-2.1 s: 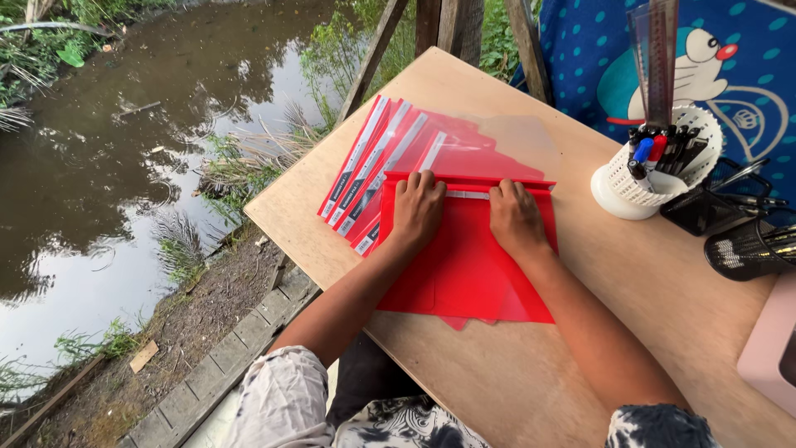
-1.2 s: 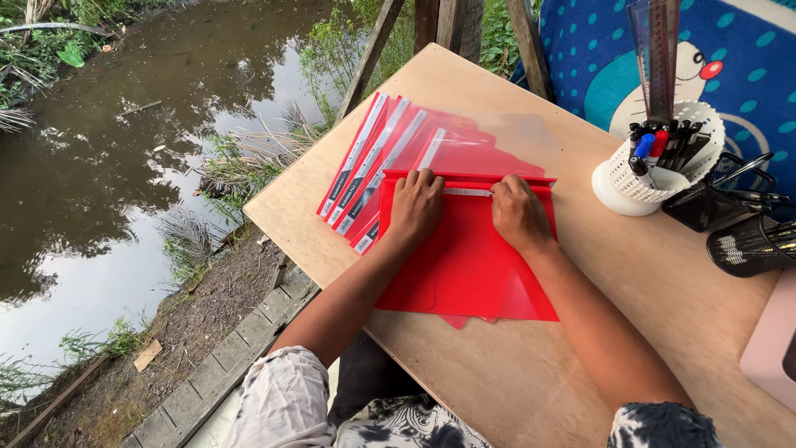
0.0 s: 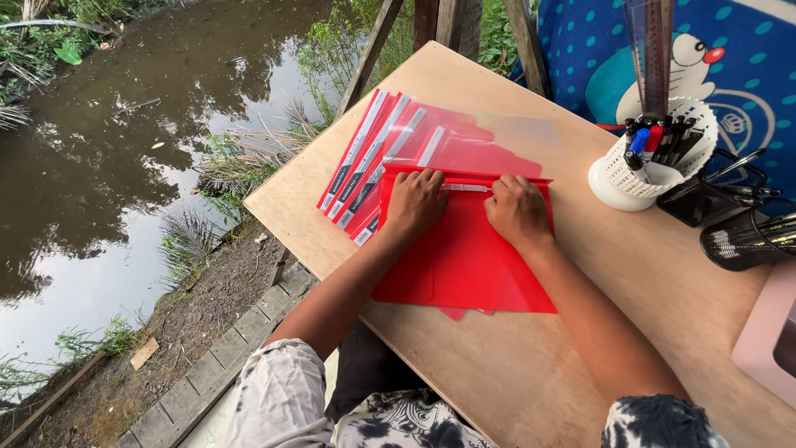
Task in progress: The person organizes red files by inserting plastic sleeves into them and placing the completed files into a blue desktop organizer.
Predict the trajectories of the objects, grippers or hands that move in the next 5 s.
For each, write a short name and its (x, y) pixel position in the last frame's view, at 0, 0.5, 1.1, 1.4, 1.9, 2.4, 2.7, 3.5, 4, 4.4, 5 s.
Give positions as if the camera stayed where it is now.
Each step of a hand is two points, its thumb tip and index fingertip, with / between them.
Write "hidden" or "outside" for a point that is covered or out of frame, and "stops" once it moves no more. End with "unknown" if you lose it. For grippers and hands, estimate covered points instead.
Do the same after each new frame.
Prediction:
red file folder with clear cover: (464, 235) (457, 230) (445, 236) (433, 249) (436, 249) (452, 294) (445, 302) (442, 319) (508, 307) outside outside
left hand: (443, 191)/(436, 183) (400, 178)/(386, 162) (354, 145)/(374, 157) (332, 160)/(364, 178) (373, 234)/(367, 196) (404, 222)/(386, 205) (412, 243)/(392, 220) (407, 267)/(378, 251) (472, 244)/(469, 231) outside outside
right hand: (495, 196)/(499, 197) (512, 198)/(515, 187) (541, 196)/(549, 179) (537, 196)/(527, 199) (509, 224)/(520, 202) (507, 234)/(513, 212) (505, 235)/(520, 218) (559, 305)/(568, 294) (618, 349)/(629, 327) outside outside

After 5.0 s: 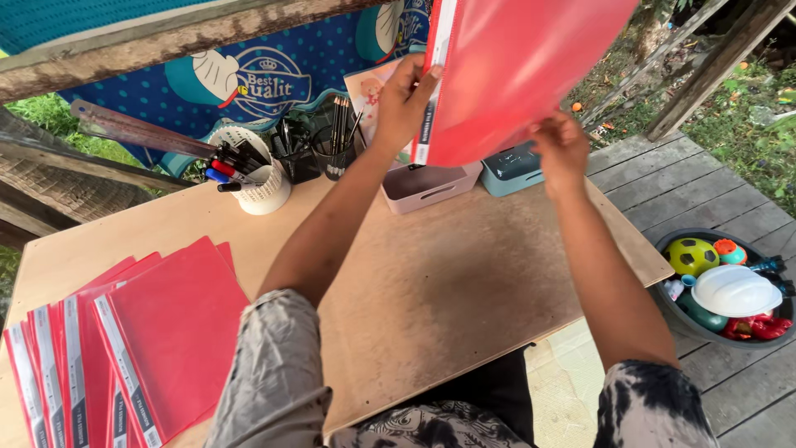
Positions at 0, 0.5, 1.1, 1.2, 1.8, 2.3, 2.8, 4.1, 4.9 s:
red file folder with clear cover: (174, 336) (174, 336) (174, 336) (174, 336) (174, 336) (174, 336) (174, 336) (153, 321) (180, 341)
left hand: (440, 73)/(441, 69) (473, 88)/(473, 73) (465, 103)/(458, 98) (463, 103)/(455, 99) (401, 148)/(389, 131) (179, 297)/(154, 293) (147, 366)/(102, 376) (42, 428)/(66, 410) (138, 357)/(109, 350)
right hand: (535, 128)/(545, 115) (581, 87)/(578, 77) (540, 127)/(560, 108) (533, 126)/(550, 107) (449, 123)/(457, 102) (225, 288)/(215, 265) (189, 334)/(179, 301) (182, 311)/(170, 293) (172, 340)/(166, 332)

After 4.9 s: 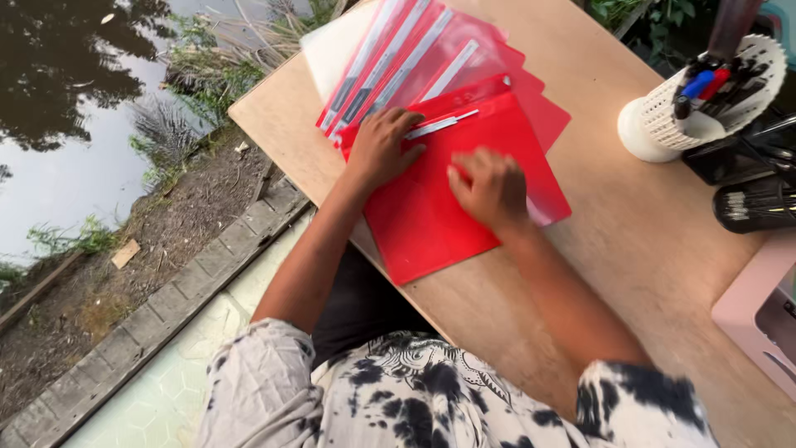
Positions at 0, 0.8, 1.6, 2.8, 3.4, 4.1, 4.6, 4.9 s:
red file folder with clear cover: (454, 180) (443, 181) (444, 182) (444, 178) (442, 180) (444, 176) (439, 183) (437, 187)
left hand: (422, 148)/(420, 120) (406, 133)/(396, 129) (403, 136)/(397, 130) (409, 129)/(412, 132) (397, 127)/(399, 132) (405, 129)/(405, 125) (399, 139)/(401, 134) (399, 147)/(402, 134)
right hand: (452, 173)/(458, 162) (460, 122)/(465, 114) (458, 125)/(459, 117) (445, 133)/(449, 119) (459, 129)/(461, 122) (461, 125)/(463, 117) (465, 135)/(469, 131) (469, 138)/(469, 134)

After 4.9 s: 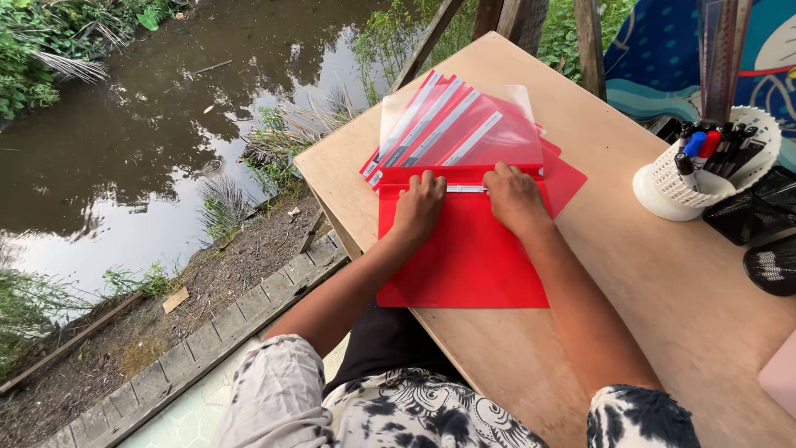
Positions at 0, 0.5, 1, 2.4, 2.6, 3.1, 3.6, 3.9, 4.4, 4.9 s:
red file folder with clear cover: (464, 233) (465, 233) (465, 230) (460, 184) (467, 184) (469, 186) (464, 193) (445, 147) (476, 98) (467, 106)
left hand: (430, 197)/(433, 186) (433, 194)/(433, 187) (431, 191)/(433, 187) (376, 161)/(370, 159) (381, 176)/(384, 172) (369, 180)/(390, 174) (405, 175)/(394, 160) (382, 157)/(370, 149) (382, 158)/(381, 148) (397, 167)/(397, 144)
right hand: (493, 190)/(492, 186) (496, 189)/(493, 184) (492, 185)/(493, 182) (546, 145)/(547, 132) (566, 144)/(558, 133) (586, 148)/(570, 133) (568, 153)/(556, 139) (555, 150)/(570, 136) (497, 170)/(507, 167) (500, 168)/(511, 163)

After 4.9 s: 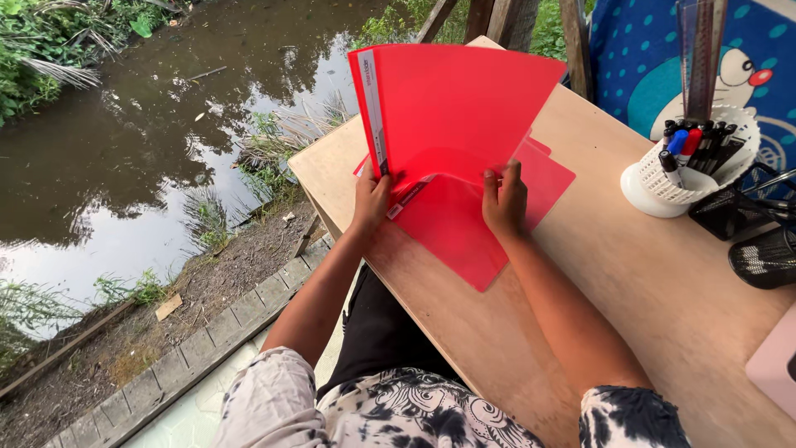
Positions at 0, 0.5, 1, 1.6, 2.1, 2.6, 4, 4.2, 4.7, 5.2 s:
red file folder with clear cover: (454, 112) (455, 97) (574, 114) outside outside outside outside outside hidden hidden
red file folder with clear cover: (470, 220) (470, 220) (470, 220) (470, 220) (470, 220) (470, 220) (470, 220) (470, 220) (470, 220) (511, 192)
left hand: (389, 173)/(388, 151) (396, 170)/(393, 163) (450, 185)/(453, 161) (722, 252)/(763, 234) outside outside (687, 225)/(678, 195) (563, 178)/(550, 160) (500, 198)/(472, 167) (524, 208)/(496, 154)
right hand: (489, 171)/(500, 166) (504, 166)/(511, 161) (595, 202)/(608, 190) outside outside outside outside (675, 222)/(690, 202) (531, 194)/(537, 180) (561, 171)/(566, 162)

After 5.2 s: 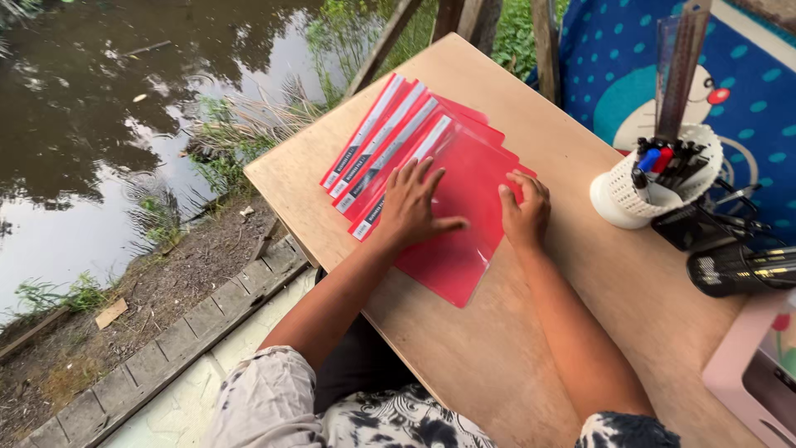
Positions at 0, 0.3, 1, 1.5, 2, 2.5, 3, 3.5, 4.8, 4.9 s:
red file folder with clear cover: (450, 212) (452, 209) (454, 217) (464, 180) (459, 212) (461, 220) (462, 221) (459, 222) (461, 181) (460, 149)
left hand: (464, 227)/(437, 169) (466, 231)/(437, 167) (416, 164)/(422, 162) (339, 139)/(377, 125) (356, 142)/(397, 142) (365, 138)/(405, 143) (368, 139)/(409, 147) (420, 214)/(422, 179) (429, 182)/(410, 177) (425, 172)/(407, 167)
right hand: (503, 189)/(509, 180) (504, 184)/(510, 174) (506, 189)/(519, 175) (511, 178)/(559, 160) (447, 161)/(456, 139) (442, 168)/(449, 159) (444, 171)/(453, 167) (499, 152)/(474, 155) (529, 214)/(563, 190) (532, 216)/(563, 194)

